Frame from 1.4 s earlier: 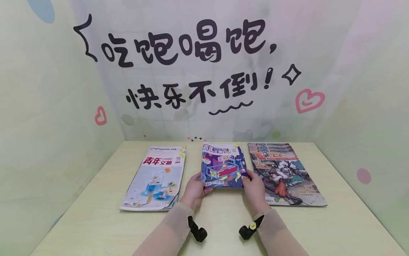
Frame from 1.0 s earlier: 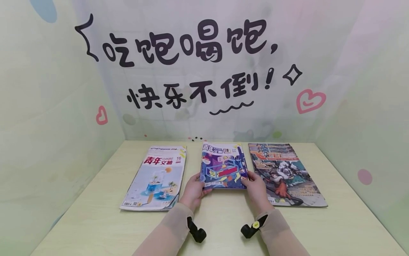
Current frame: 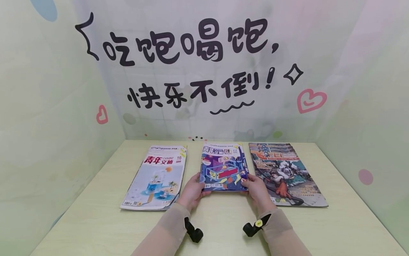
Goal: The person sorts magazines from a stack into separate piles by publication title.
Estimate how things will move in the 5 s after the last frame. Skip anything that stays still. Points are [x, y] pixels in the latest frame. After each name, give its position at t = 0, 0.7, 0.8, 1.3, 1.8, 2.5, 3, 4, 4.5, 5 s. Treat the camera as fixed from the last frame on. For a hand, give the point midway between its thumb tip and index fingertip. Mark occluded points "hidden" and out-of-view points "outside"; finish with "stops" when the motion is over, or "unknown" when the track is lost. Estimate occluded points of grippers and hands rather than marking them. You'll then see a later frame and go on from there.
purple illustrated magazine: [224, 166] [224, 166] [224, 166] [223, 164] [213, 163] [188, 168] [167, 174] [157, 185] stops
left hand: [195, 177] [194, 177] [194, 176] [193, 173] [184, 173] [158, 179] [137, 188] [123, 195] [120, 195] [133, 185]
right hand: [237, 177] [239, 178] [239, 178] [237, 174] [229, 173] [205, 178] [186, 183] [169, 197] [168, 198] [175, 195]

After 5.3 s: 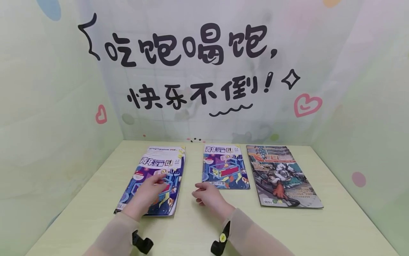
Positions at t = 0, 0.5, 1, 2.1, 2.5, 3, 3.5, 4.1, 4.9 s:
left hand: [161, 179] [190, 175] [198, 173] [199, 177] [198, 178] [197, 177] [199, 177] [197, 177] [195, 177]
right hand: [187, 189] [212, 180] [230, 174] [235, 177] stops

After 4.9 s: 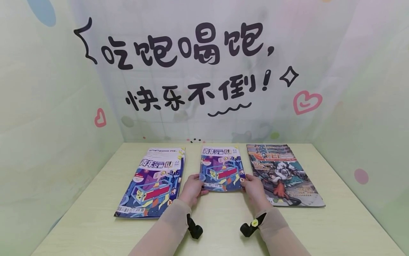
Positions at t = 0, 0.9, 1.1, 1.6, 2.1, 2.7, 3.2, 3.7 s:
purple illustrated magazine: [222, 168] [222, 169] [221, 168] [220, 168] [209, 168] [177, 175] [153, 187] [151, 191]
left hand: [194, 178] [194, 178] [193, 178] [190, 178] [179, 179] [144, 188] [120, 201] [116, 202]
right hand: [237, 177] [237, 178] [237, 178] [235, 177] [225, 178] [193, 183] [171, 195] [165, 205]

